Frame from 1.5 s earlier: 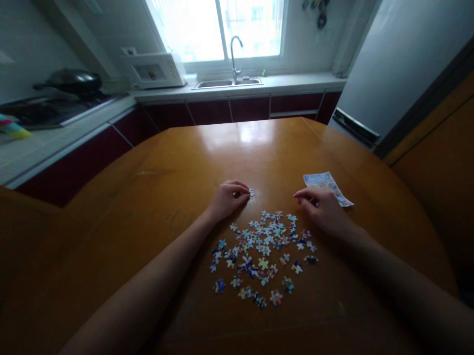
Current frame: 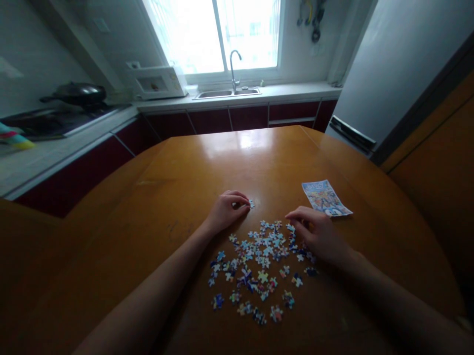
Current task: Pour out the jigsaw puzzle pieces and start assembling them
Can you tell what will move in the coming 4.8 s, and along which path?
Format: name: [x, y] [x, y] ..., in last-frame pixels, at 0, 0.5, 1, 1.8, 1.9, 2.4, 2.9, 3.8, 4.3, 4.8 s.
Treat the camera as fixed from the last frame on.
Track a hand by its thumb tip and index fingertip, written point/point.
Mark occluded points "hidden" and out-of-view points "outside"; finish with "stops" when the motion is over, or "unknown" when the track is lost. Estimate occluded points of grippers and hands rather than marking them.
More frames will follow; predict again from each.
right hand: [293, 221]/[286, 223] [286, 228]/[279, 230] [290, 225]/[282, 227] [296, 219]/[290, 220] [296, 219]/[290, 220] [296, 218]/[291, 219] [286, 230]/[280, 231] [204, 291]/[205, 289] [284, 207]/[284, 209] [291, 207]/[289, 211]

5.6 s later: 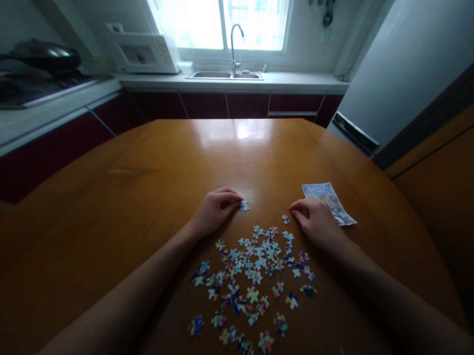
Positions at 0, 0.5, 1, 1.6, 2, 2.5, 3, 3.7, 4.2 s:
small blue patterned jigsaw piece: [285, 219] [285, 218] [276, 216] [244, 217] [243, 218] [238, 232] [229, 243] stops
left hand: [241, 203]/[244, 204] [242, 206]/[248, 205] [245, 210]/[248, 210] stops
right hand: [294, 210]/[289, 214] [287, 221]/[286, 219] [277, 217]/[277, 219] [251, 218]/[247, 219] [247, 223]/[247, 222] [245, 232]/[244, 233] [249, 229]/[240, 235] [258, 220]/[246, 225] [258, 219]/[248, 224]

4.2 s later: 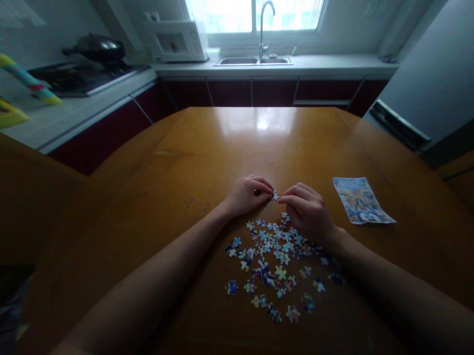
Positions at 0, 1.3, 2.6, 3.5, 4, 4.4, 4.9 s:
right hand: [287, 204]/[277, 208] [288, 203]/[278, 207] [307, 183]/[298, 184] stops

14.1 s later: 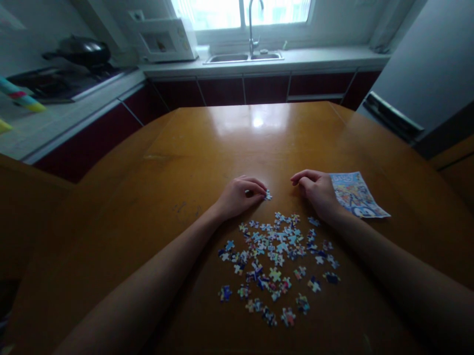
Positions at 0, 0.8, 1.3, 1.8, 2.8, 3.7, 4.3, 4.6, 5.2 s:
right hand: [299, 181]/[292, 181] [299, 181]/[291, 181] [300, 181]/[292, 181] [299, 180]/[291, 180] [300, 180]/[291, 180] [300, 180]/[291, 180] [278, 234]/[278, 236] [276, 236]/[278, 236] [278, 237]/[274, 240]

